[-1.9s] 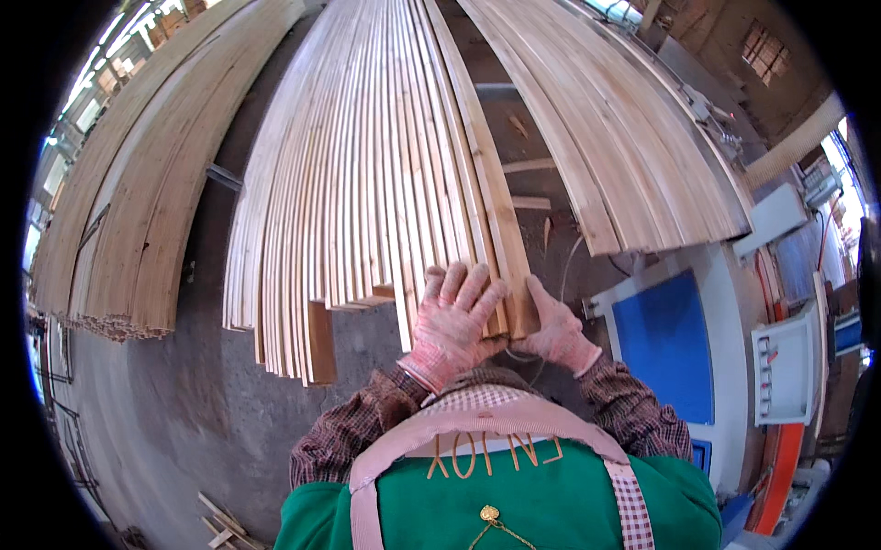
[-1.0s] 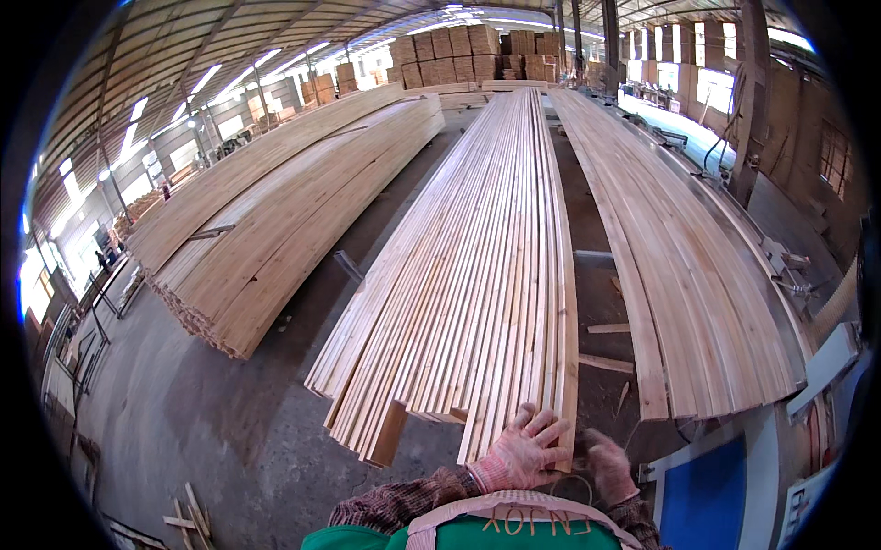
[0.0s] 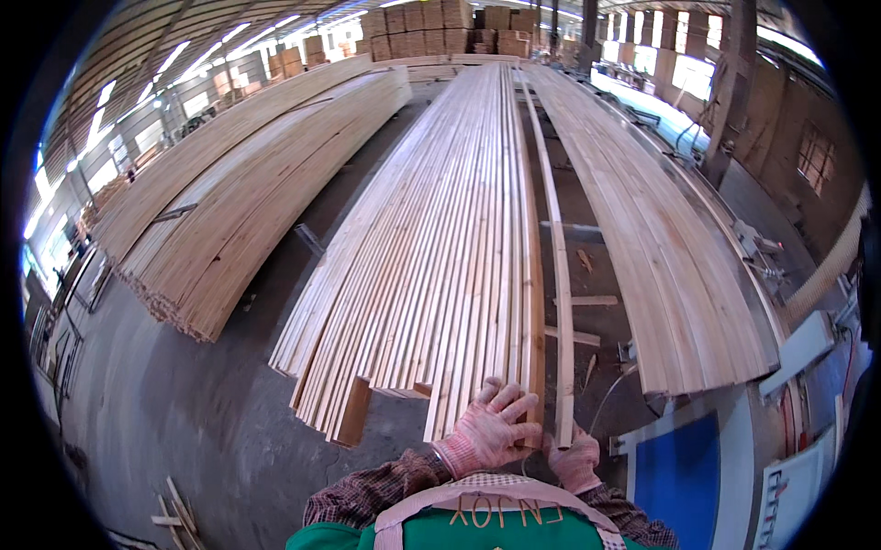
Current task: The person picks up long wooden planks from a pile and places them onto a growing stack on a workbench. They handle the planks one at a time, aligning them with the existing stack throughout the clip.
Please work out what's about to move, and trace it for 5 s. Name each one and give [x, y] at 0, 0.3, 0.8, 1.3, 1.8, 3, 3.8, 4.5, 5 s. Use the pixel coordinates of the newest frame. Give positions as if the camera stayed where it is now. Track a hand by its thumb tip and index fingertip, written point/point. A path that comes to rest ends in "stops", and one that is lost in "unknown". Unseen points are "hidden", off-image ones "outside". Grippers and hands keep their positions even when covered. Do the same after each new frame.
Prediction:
long wooden plank: [557, 241] [556, 245] [547, 260] [534, 244] [541, 247] stops
left hand: [527, 451]/[533, 434] [525, 455]/[533, 434] [524, 454]/[538, 423] stops
right hand: [543, 437]/[558, 427] [534, 458]/[550, 438] [532, 457]/[557, 429] [533, 461]/[560, 425] [525, 464]/[565, 418] [516, 461]/[564, 419] [520, 458]/[566, 420] [517, 455]/[564, 417] [513, 459]/[562, 421]

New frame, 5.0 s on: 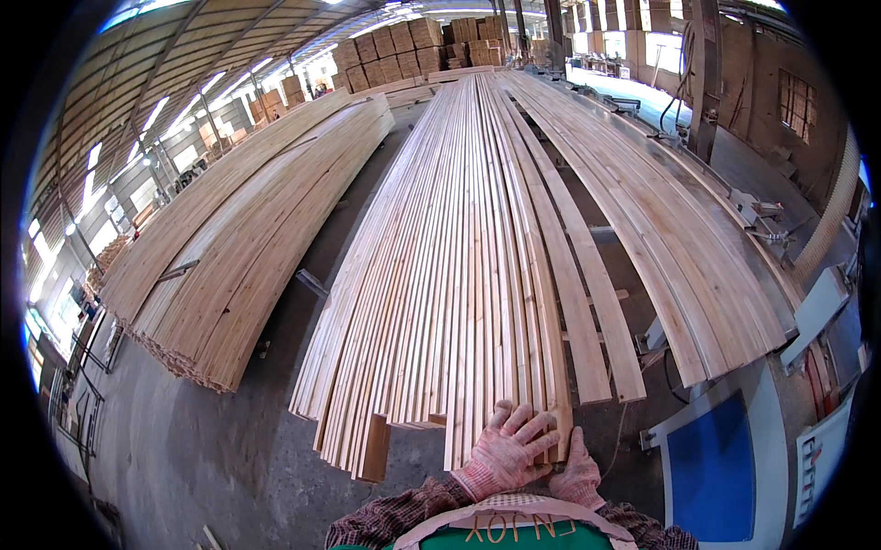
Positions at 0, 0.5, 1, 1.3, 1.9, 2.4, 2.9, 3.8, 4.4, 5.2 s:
right hand: [538, 473]/[583, 428] [541, 473]/[579, 428] [539, 473]/[580, 428] [538, 473]/[580, 427] [540, 473]/[580, 428] [542, 470]/[580, 428] [550, 464]/[588, 425] [559, 447]/[545, 437] [548, 447]/[536, 447] [547, 447]/[535, 445]

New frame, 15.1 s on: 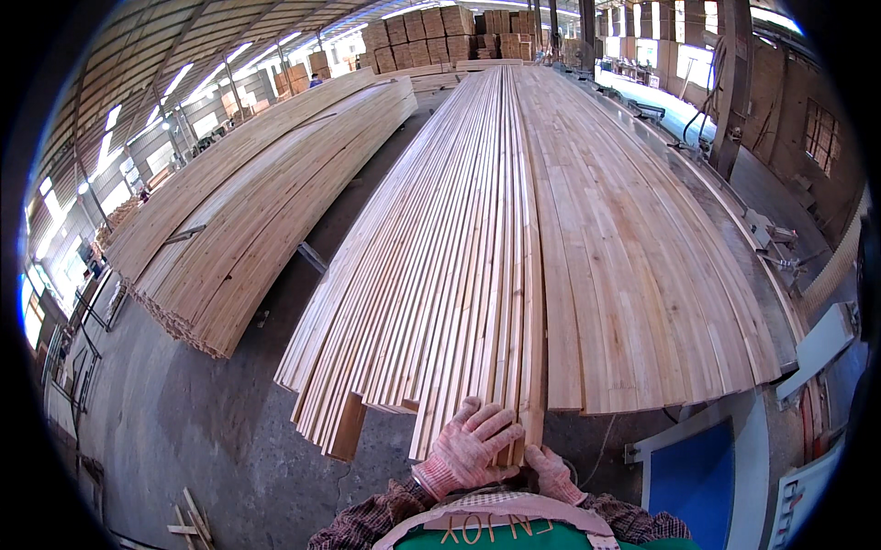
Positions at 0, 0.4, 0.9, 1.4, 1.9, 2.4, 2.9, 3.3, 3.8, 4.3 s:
right hand: [527, 445]/[518, 446] [527, 445]/[518, 446] [528, 443]/[518, 444] [528, 444]/[519, 444] [528, 444]/[517, 443] [528, 443]/[518, 444] [529, 440]/[513, 442] [540, 439]/[499, 452] [541, 431]/[493, 429] [532, 435]/[489, 431]

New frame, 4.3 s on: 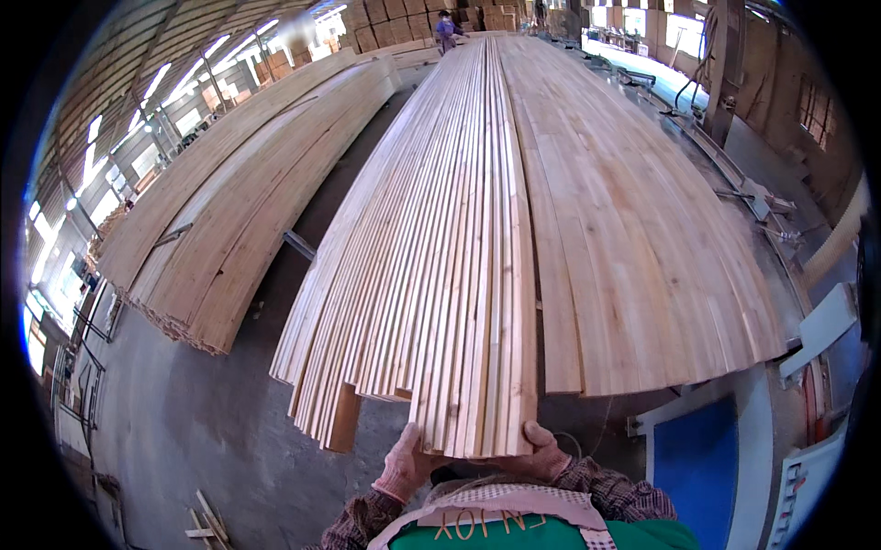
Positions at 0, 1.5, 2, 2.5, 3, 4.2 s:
bundle of long wooden planks: [485, 241] [390, 226] [372, 225] [376, 230] [384, 224] [204, 226]
left hand: [409, 422]/[435, 417] [337, 399]/[367, 400] [347, 398]/[372, 393] [367, 398]/[385, 399] [377, 398]/[394, 395] [194, 307]/[213, 309]
right hand: [531, 418]/[486, 416] [436, 404]/[411, 391] [462, 412]/[442, 393] [459, 409]/[435, 396] [465, 405]/[440, 386] [206, 304]/[217, 307]

